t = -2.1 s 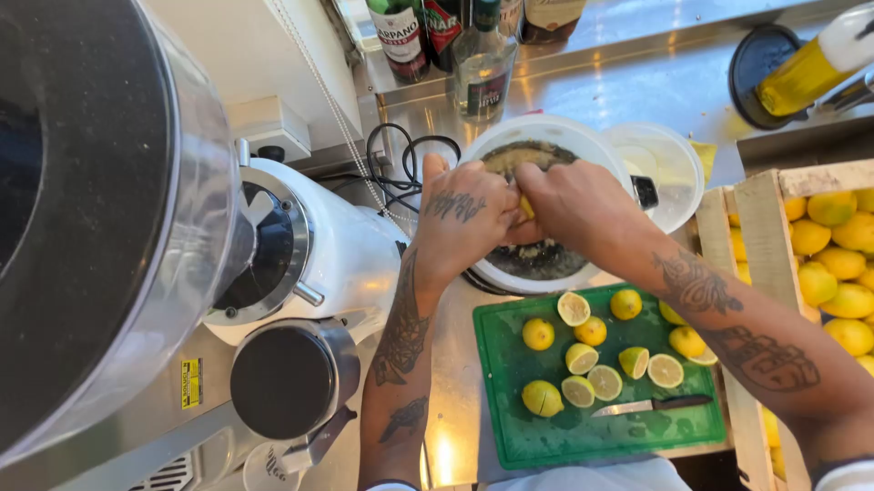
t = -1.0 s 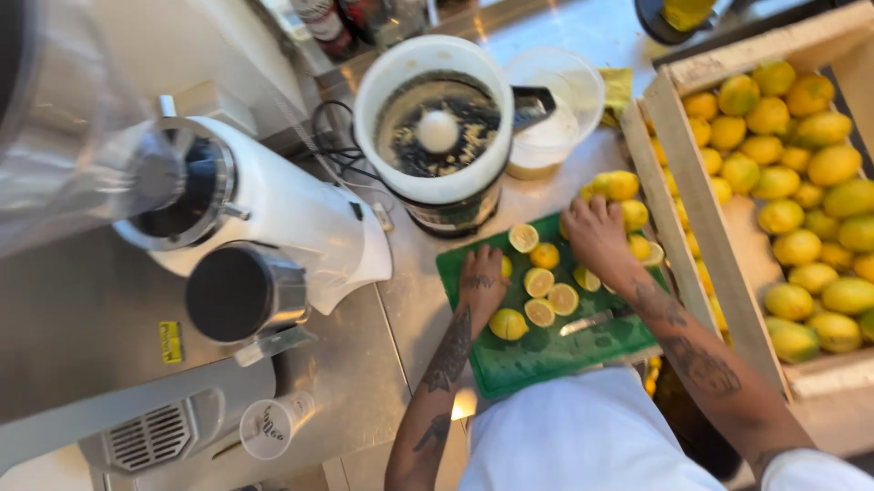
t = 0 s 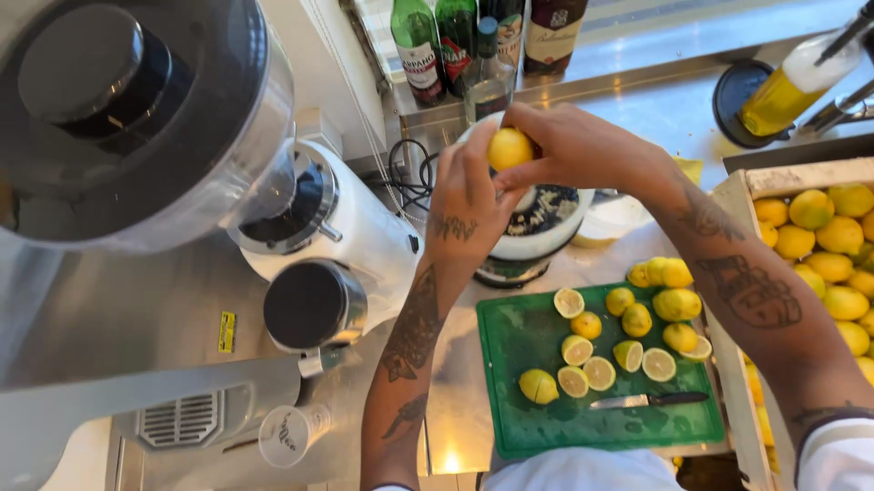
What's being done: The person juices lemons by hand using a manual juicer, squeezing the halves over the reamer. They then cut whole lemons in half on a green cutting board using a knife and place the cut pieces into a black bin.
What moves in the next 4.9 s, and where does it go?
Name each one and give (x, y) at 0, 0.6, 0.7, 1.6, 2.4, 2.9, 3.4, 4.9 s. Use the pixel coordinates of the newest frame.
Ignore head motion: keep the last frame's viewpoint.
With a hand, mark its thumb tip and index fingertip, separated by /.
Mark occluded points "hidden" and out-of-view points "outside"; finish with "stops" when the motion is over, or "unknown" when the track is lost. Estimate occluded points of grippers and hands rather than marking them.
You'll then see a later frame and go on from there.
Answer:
yellow lemon half: (509, 149) (508, 170) (508, 175) (512, 184) (514, 179) (515, 184) hidden (657, 300)
orange-yellow lemon half: (586, 326) (586, 326) (586, 326) (586, 326) (586, 326) (586, 326) (586, 326) (604, 327)
left hand: (528, 169)/(489, 124) (497, 175)/(497, 161) (498, 173)/(494, 173) (503, 182)/(489, 185) (517, 185)/(494, 184) (490, 202)/(457, 212) (524, 179)/(490, 190) (606, 319)/(616, 316)
right hand: (496, 187)/(507, 136) (493, 200)/(507, 154) (491, 206)/(503, 155) (501, 207)/(510, 171) (499, 210)/(511, 163) (508, 225)/(522, 163) (503, 201)/(521, 167) (649, 318)/(671, 307)

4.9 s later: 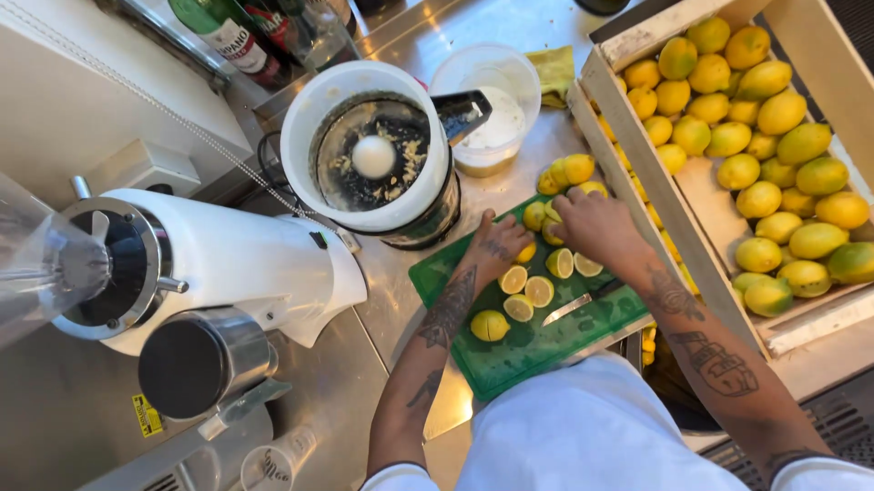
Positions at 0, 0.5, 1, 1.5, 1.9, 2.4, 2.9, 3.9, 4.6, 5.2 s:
orange-yellow lemon half: (524, 251) (454, 219) (353, 148) (359, 148) (367, 148) (369, 160) (370, 147) (369, 143) (554, 212) (554, 212)
yellow lemon half: (513, 280) (513, 280) (513, 280) (513, 280) (513, 280) (513, 280) (513, 280) (513, 280) (518, 265) (355, 138)
left hand: (517, 245)/(525, 238) (462, 239)/(428, 200) (333, 151)/(336, 136) (332, 156)/(331, 146) (337, 152)/(334, 131) (335, 138)/(321, 168) (353, 133)/(344, 155) (341, 152)/(321, 111) (518, 286)/(520, 249) (327, 161)/(316, 131)
right hand: (551, 231)/(568, 212) (442, 266)/(453, 201) (343, 195)/(339, 127) (335, 183)/(339, 132) (355, 187)/(344, 124) (362, 180)/(360, 129) (357, 169)/(361, 114) (339, 176)/(366, 112) (529, 249)/(537, 247) (342, 181)/(329, 116)

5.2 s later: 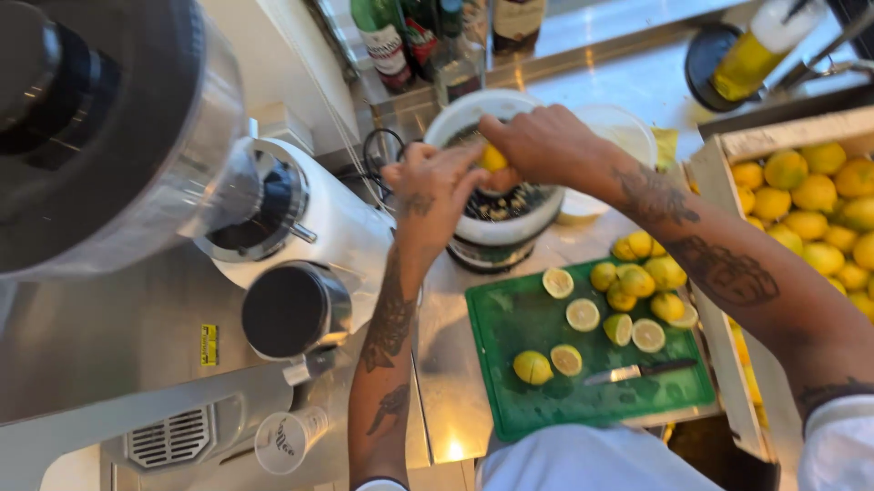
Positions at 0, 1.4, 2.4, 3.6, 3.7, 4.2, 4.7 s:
yellow lemon half: (493, 157) (503, 175) hidden (580, 276) stops
greenish lemon half: (583, 315) (583, 315) (583, 315) (505, 158) (497, 153) (498, 169) (489, 170)
left hand: (489, 170)/(486, 141) (481, 153)/(475, 172) (480, 167)/(463, 162) (502, 180)/(489, 137) (476, 169)/(475, 130) (485, 170)/(483, 155) (471, 160)/(479, 147)
right hand: (484, 191)/(490, 132) (494, 198)/(501, 153) (493, 145)/(500, 140) (495, 202)/(502, 133) (490, 191)/(491, 131) (491, 193)/(493, 150) (482, 197)/(494, 145)

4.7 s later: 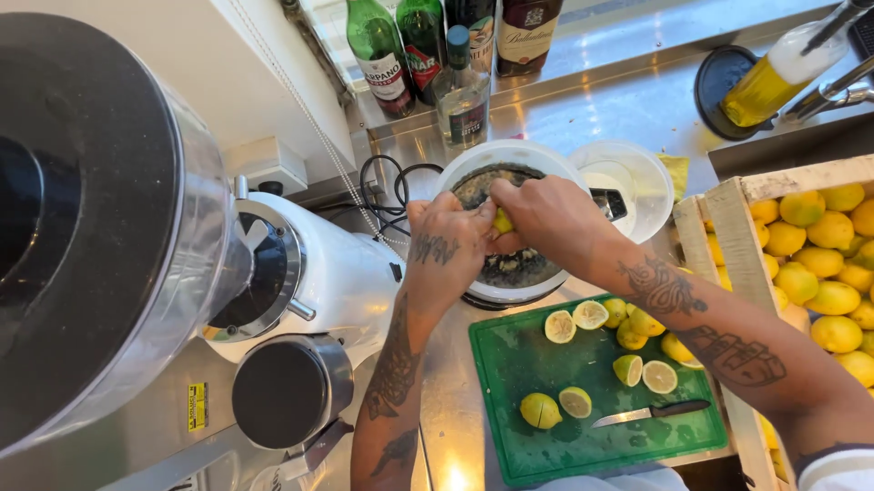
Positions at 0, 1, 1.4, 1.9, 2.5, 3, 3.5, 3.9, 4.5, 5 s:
greenish lemon half: (501, 221) (495, 225) (494, 222) (496, 197) (575, 272) stops
yellow lemon half: (660, 376) (660, 376) (660, 376) (660, 376) (660, 376) (671, 390) (622, 251) (499, 225) (504, 226) (496, 231)
left hand: (487, 226)/(496, 211) (491, 233)/(497, 232) (502, 231)/(495, 241) (524, 223)/(518, 196) (589, 452)/(584, 393) (633, 387)/(641, 361) (591, 355)/(575, 328) (495, 237)/(495, 205) (490, 233)/(489, 209) (497, 229)/(486, 239)
right hand: (496, 256)/(509, 200) (499, 276)/(505, 202) (497, 263)/(502, 204) (497, 236)/(504, 173) (682, 349)/(708, 333) (666, 412)/(671, 371) (617, 301)/(611, 219) (490, 249)/(493, 204) (496, 278)/(500, 203) (488, 260)/(498, 212)

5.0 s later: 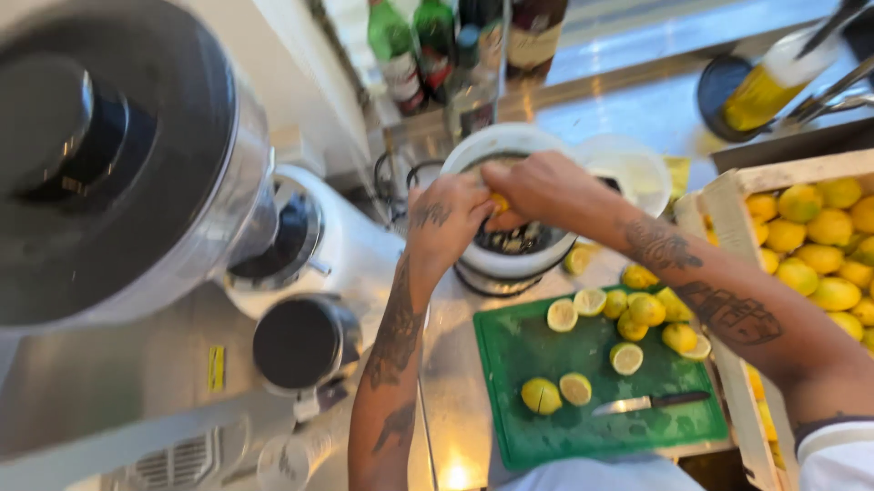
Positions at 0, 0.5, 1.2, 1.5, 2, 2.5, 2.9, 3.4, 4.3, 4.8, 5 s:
green-yellow lemon half: (625, 359) (625, 359) (625, 359) (625, 359) (640, 356) (604, 272) (499, 202) (512, 201) (503, 208) (549, 221) (571, 226)
yellow lemon half: (498, 203) (493, 210) (628, 217) (700, 221) (703, 310) hidden hidden hidden hidden hidden hidden
yellow lemon half: hidden hidden hidden hidden (675, 357) (684, 376) stops
left hand: (500, 198)/(489, 209) (496, 190)/(477, 204) (506, 174)/(498, 177) (635, 296)/(626, 273) (642, 377)/(643, 343) (619, 323)/(608, 269) (497, 212)/(494, 198) (500, 210)/(503, 191) (492, 190)/(480, 217) (489, 185)/(474, 210) (496, 182)/(484, 194)
right hand: (490, 230)/(501, 186) (491, 225)/(508, 183) (497, 189)/(517, 179) (667, 231)/(722, 212) (684, 338)/(707, 339) (584, 338)/(589, 250) (488, 240)/(494, 189) (503, 239)/(501, 193) (498, 230)/(515, 193) (495, 212)/(518, 197) (499, 192)/(508, 195)

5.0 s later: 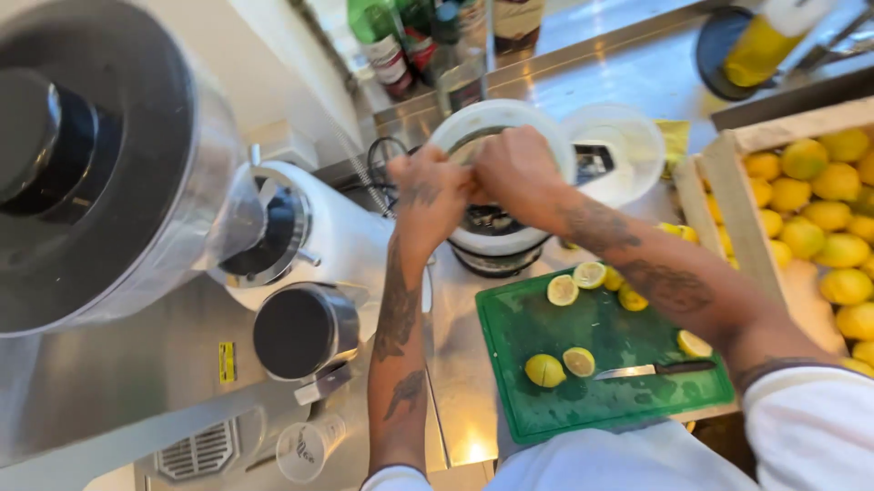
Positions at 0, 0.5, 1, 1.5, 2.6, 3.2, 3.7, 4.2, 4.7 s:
green-yellow lemon half: (556, 203) (616, 216) (706, 251) (675, 273) (675, 273) (675, 273) (675, 273) hidden hidden
yellow lemon half: hidden hidden hidden (726, 316) (726, 337) (492, 192) (488, 177) stops
left hand: (471, 163)/(461, 176) (534, 265)/(523, 235) (715, 370)/(698, 326) (659, 371)/(649, 346) (667, 363)/(663, 339) (482, 204)/(479, 171) (481, 184)/(481, 181) (482, 178)/(467, 197) (484, 171)/(470, 194)
right hand: (484, 173)/(493, 176) (596, 245)/(673, 231) (705, 280)/(774, 261) (669, 331)/(695, 301) (711, 353)/(742, 335) (488, 209)/(494, 161) (479, 215)/(496, 160) (488, 208)/(500, 162) (491, 211)/(506, 158)

